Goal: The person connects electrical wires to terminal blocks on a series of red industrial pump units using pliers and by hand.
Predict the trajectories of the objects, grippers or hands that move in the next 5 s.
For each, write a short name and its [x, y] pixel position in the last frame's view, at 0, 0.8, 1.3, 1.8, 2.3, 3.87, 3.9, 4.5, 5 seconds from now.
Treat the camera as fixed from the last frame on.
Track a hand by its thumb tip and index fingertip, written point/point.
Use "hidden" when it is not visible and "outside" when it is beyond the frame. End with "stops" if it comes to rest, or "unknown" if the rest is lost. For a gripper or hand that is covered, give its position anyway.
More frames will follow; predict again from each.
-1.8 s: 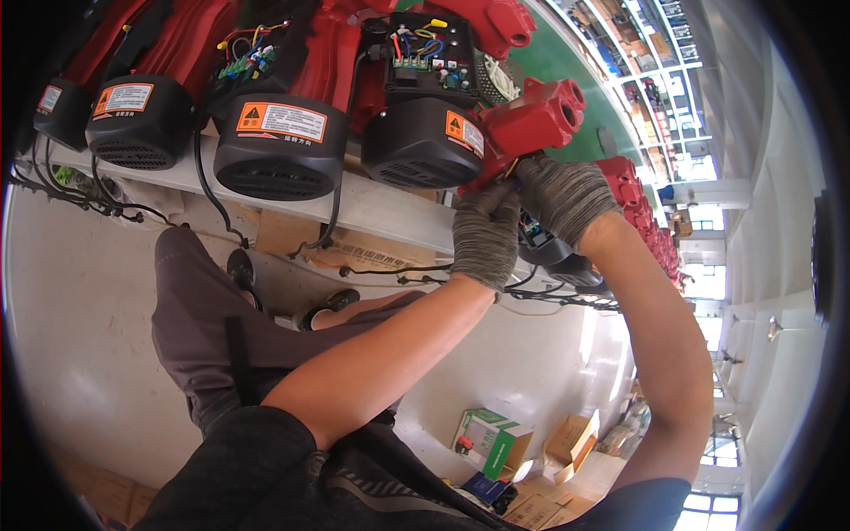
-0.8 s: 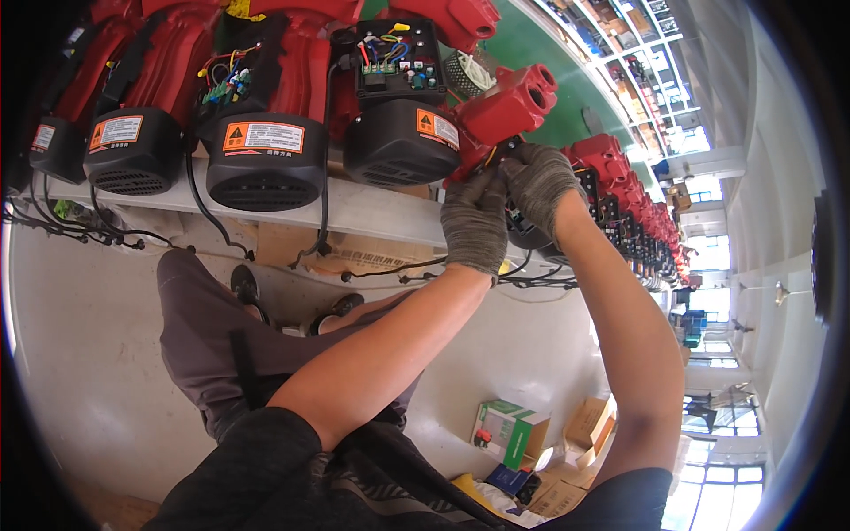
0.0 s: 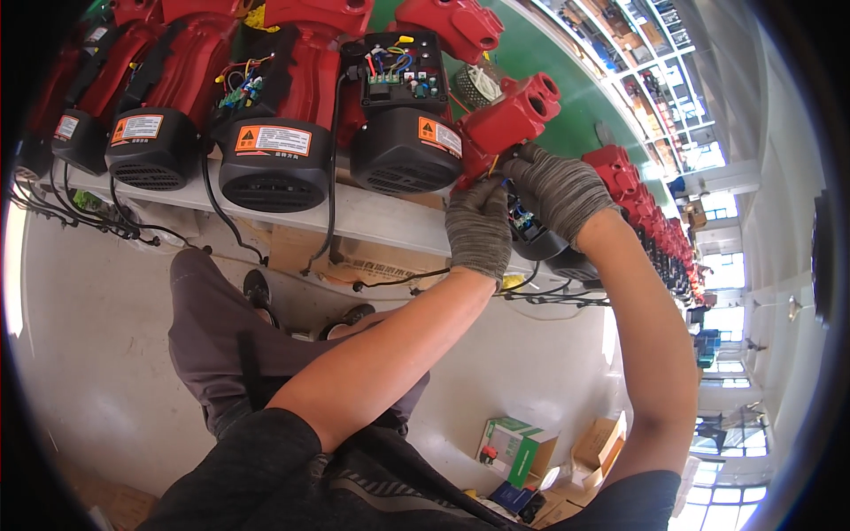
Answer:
left hand: [505, 189]/[501, 178] [499, 200]/[500, 181] [502, 201]/[508, 181] [504, 189]/[507, 175] [490, 189]/[490, 172] [478, 181]/[479, 167] [479, 180]/[480, 166] [483, 183]/[479, 173] [480, 187]/[477, 175]
right hand: [529, 187]/[513, 167] [528, 192]/[516, 180] [512, 185]/[518, 179] [511, 173]/[505, 184] [511, 192]/[510, 174] [506, 183]/[495, 175] [506, 184]/[495, 176] [518, 179]/[506, 170] [515, 183]/[500, 179]

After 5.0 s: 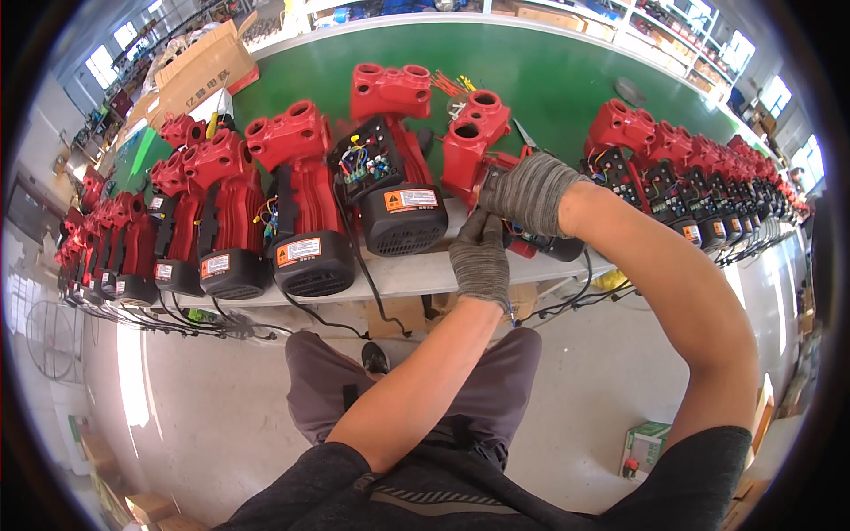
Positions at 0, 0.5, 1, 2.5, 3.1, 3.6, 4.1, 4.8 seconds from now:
blue wire: hidden [492, 209] [475, 255] [479, 321] [473, 284] [462, 318] [462, 282] [460, 272]
left hand: [495, 215]/[493, 204] [492, 217]/[492, 207] [477, 220]/[483, 224] [476, 251]/[482, 268] [477, 259]/[483, 277] [475, 270]/[490, 281] [473, 265]/[484, 276] [449, 297]/[451, 294]
right hand: [520, 198]/[509, 200] [535, 222]/[535, 207] [509, 219]/[498, 202] [489, 280]/[487, 257] [496, 264]/[491, 248] [487, 279]/[488, 249] [480, 264]/[491, 241] [467, 127]/[466, 129]

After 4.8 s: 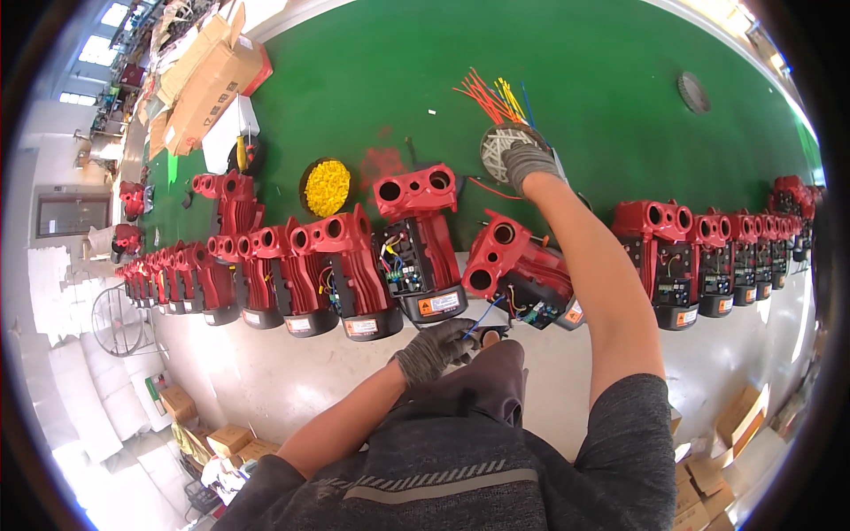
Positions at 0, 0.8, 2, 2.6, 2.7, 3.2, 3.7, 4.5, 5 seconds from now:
blue wire: [482, 317] [476, 336] [477, 338] [479, 335] [480, 335] [483, 335] [488, 326] [497, 304] [502, 307]
white insulating sleeve: hidden [470, 414] [441, 403] [446, 401] [447, 401] [448, 395] [451, 386] [465, 360] [473, 338]
left hand: [469, 343]/[474, 330] [473, 353]/[480, 350] [478, 349]/[481, 349] [480, 347]/[482, 348] [480, 348]/[482, 348] [481, 352]/[484, 353] [480, 347]/[484, 348] [494, 316]/[499, 314] [475, 330]/[483, 335]
right hand: [506, 160]/[507, 150] [468, 421]/[474, 405] [441, 404]/[441, 397] [447, 398]/[444, 402] [447, 398]/[444, 400] [456, 387]/[450, 381] [469, 364]/[467, 359] [478, 334]/[482, 335] [491, 313]/[501, 312]

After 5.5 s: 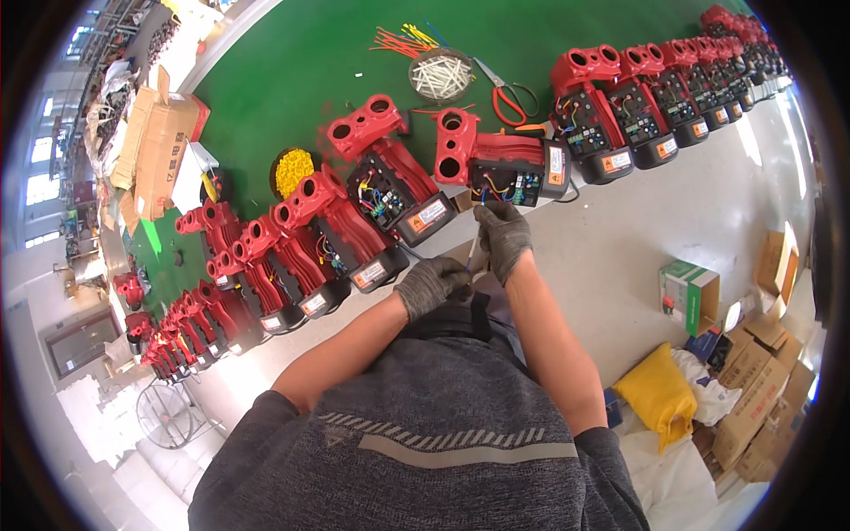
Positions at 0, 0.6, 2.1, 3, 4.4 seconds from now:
blue wire: [479, 219] [466, 245] [425, 268] hidden hidden
white insulating sleeve: [474, 242] [475, 214] [467, 201] stops
left hand: [470, 273]/[471, 276] [461, 272]/[464, 263] [456, 227]/[462, 192] [451, 225]/[459, 191] [468, 206]/[463, 194]
right hand: [478, 207]/[481, 207] [472, 200]/[468, 211] [468, 202]/[471, 194] stops

